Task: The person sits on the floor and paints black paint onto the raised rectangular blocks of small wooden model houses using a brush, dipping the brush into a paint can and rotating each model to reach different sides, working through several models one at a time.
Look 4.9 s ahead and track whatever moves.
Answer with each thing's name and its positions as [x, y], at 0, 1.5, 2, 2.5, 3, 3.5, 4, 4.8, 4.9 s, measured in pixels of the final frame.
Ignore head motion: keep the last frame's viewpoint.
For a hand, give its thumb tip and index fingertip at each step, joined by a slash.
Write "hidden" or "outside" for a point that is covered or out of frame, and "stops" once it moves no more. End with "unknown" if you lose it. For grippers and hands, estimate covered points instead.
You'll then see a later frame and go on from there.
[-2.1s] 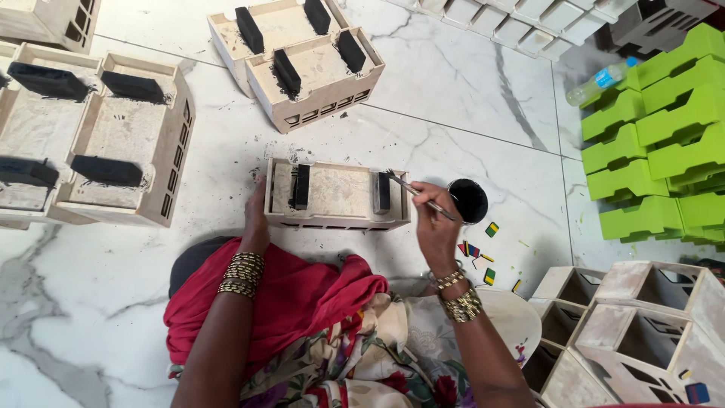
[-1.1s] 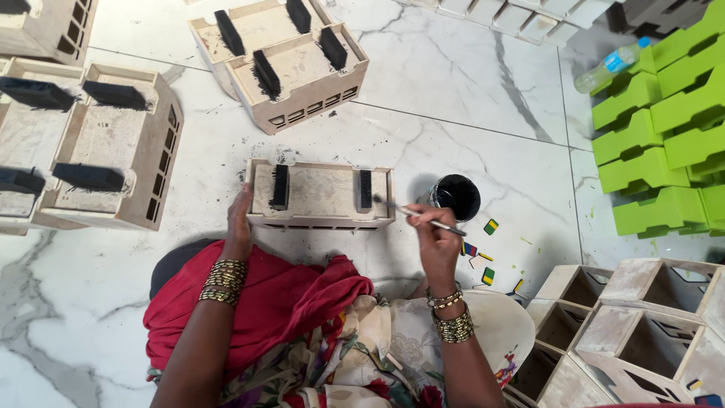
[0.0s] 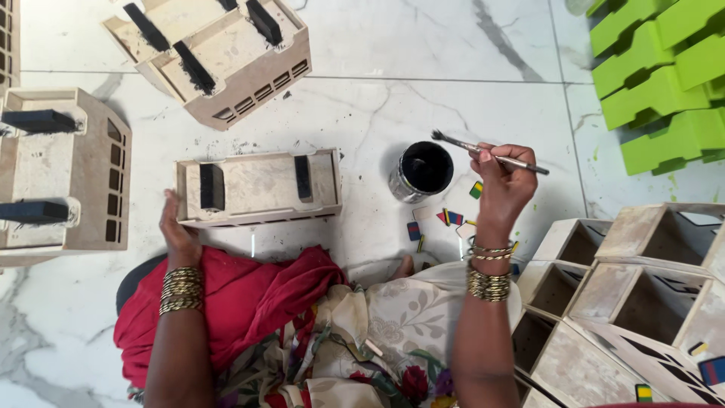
paintbrush: [489, 153] [465, 170] [360, 177] [352, 181] [348, 185] [444, 169] [436, 164] [473, 170] [461, 165]
wooden model house with two black blocks: [258, 187] [243, 174] [238, 182] [242, 189] [241, 190] [244, 187] [245, 185] [249, 179] [250, 180]
left hand: [169, 199]/[181, 184] [242, 193]/[252, 193] [236, 205]/[242, 204] [239, 211]/[243, 213] [239, 211]/[240, 217] [239, 209]/[243, 214] [242, 208]/[244, 214] [246, 200]/[248, 210] [246, 201]/[248, 210]
right hand: [486, 159]/[496, 160] [473, 173]/[479, 168] [365, 181]/[372, 177] [353, 183]/[360, 181] [350, 189]/[357, 186] [440, 170]/[446, 168] [433, 163]/[429, 160] [482, 173]/[489, 169] [472, 171]/[478, 166]

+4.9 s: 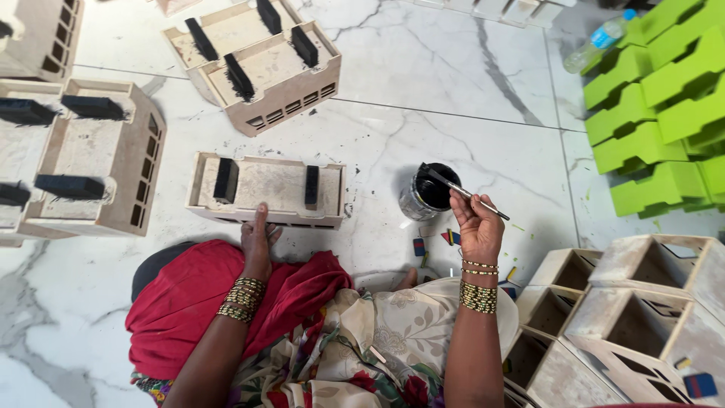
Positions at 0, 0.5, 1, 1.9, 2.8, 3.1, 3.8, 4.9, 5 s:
paintbrush: [467, 194] [396, 184] [360, 208] [365, 188] [355, 200] [362, 187] [360, 180] [355, 199] [357, 198]
right hand: [477, 200]/[482, 196] [407, 193]/[412, 190] [361, 211]/[362, 211] [367, 189]/[372, 186] [354, 198]/[359, 197] [363, 185]/[367, 185] [362, 175]/[368, 175] [357, 198]/[364, 197] [358, 198]/[365, 196]

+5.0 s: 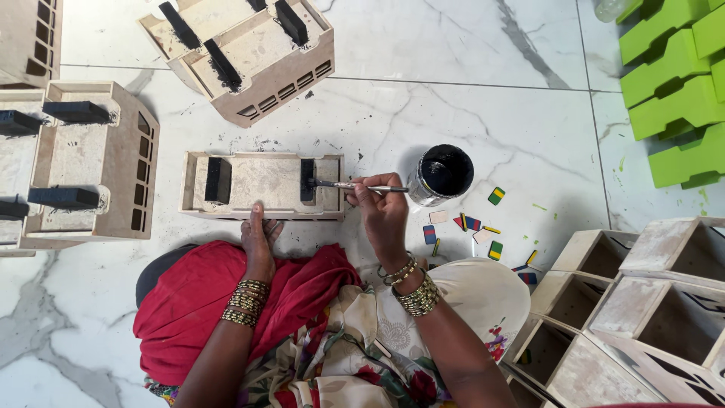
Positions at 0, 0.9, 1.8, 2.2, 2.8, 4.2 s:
paintbrush: [359, 186] [367, 192] [357, 194] [360, 198] [351, 183] [366, 172]
right hand: [360, 185]/[367, 183] [366, 190]/[373, 187] [356, 190]/[363, 189] [361, 194]/[368, 192] [352, 181]/[359, 180] [368, 169]/[374, 166]

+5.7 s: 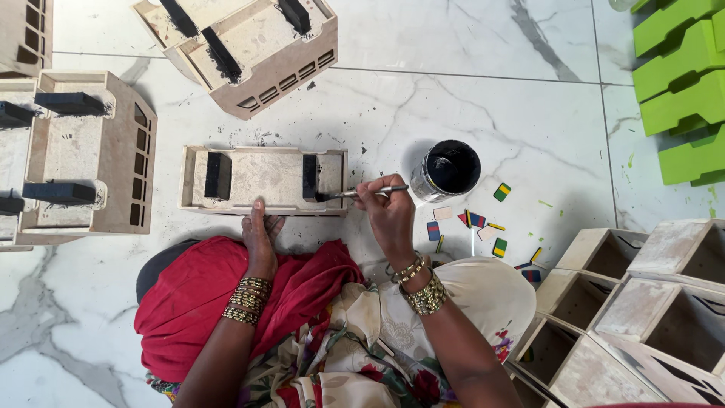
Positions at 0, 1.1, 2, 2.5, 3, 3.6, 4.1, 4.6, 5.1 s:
paintbrush: [362, 193] [371, 185] [362, 161] [368, 166] [378, 193] [400, 196] [421, 185] [395, 170] [398, 167]
wooden model house with two black blocks: [265, 180] [265, 180] [264, 181] [262, 180] [277, 169] [277, 166] [272, 160] [297, 170] [309, 181]
left hand: [257, 203]/[260, 209] [259, 202]/[260, 207] [257, 203]/[258, 206] [255, 202]/[254, 206] [273, 187]/[275, 196] [282, 178]/[287, 176] [227, 182]/[249, 181] [203, 177]/[227, 183] [247, 184]/[263, 194]
right hand: [360, 187]/[370, 189] [373, 178]/[381, 180] [363, 154]/[371, 155] [368, 164]/[374, 165] [380, 190]/[390, 192] [409, 198]/[420, 197] [435, 189]/[444, 188] [401, 168]/[411, 165] [401, 164]/[409, 163]

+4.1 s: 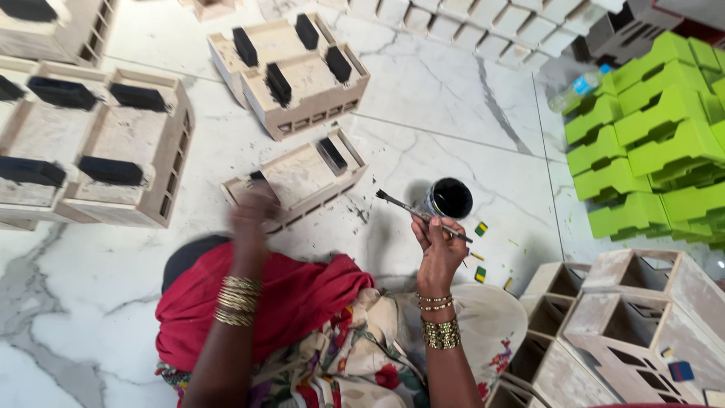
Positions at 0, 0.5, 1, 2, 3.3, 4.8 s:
paintbrush: [424, 216] [401, 203] [403, 202] [401, 193] [397, 187] [390, 190]
wooden model house with two black blocks: [297, 181] [304, 198] [314, 209] [309, 209] stops
left hand: [253, 194]/[271, 198] [221, 191]/[233, 203] [262, 202]/[265, 217] [256, 201]/[265, 221] [248, 202]/[263, 225] [247, 201]/[264, 225]
right hand: [435, 221]/[442, 221] [408, 202]/[415, 200] [406, 199]/[412, 199] [400, 189]/[406, 188] [402, 188]/[405, 188] [394, 189]/[397, 190]

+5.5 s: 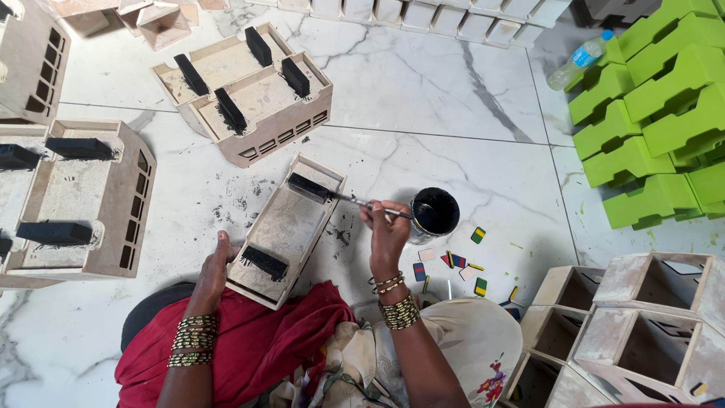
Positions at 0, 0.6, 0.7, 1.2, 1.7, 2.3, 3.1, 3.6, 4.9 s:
paintbrush: [369, 205] [372, 202] [359, 202] [320, 188] [310, 199] [329, 205] [376, 214] [459, 209] [470, 205]
wooden model house with two black blocks: [284, 231] [288, 229] [292, 227] [308, 223] [309, 223] [310, 222] [307, 223] [294, 230] [301, 223]
left hand: [220, 232]/[246, 250] [227, 230]/[252, 247] [230, 229]/[257, 246] [248, 223]/[264, 238] [251, 222]/[270, 240] [250, 224]/[266, 238] [247, 222]/[263, 238] [235, 232]/[253, 248] [258, 228]/[270, 228]
right hand: [377, 205]/[382, 205] [372, 206]/[377, 206] [359, 209]/[361, 208] [335, 203]/[326, 202] [326, 231]/[321, 230] [343, 236]/[338, 236] [392, 241]/[383, 240] [458, 211]/[457, 209] [478, 211]/[489, 211]

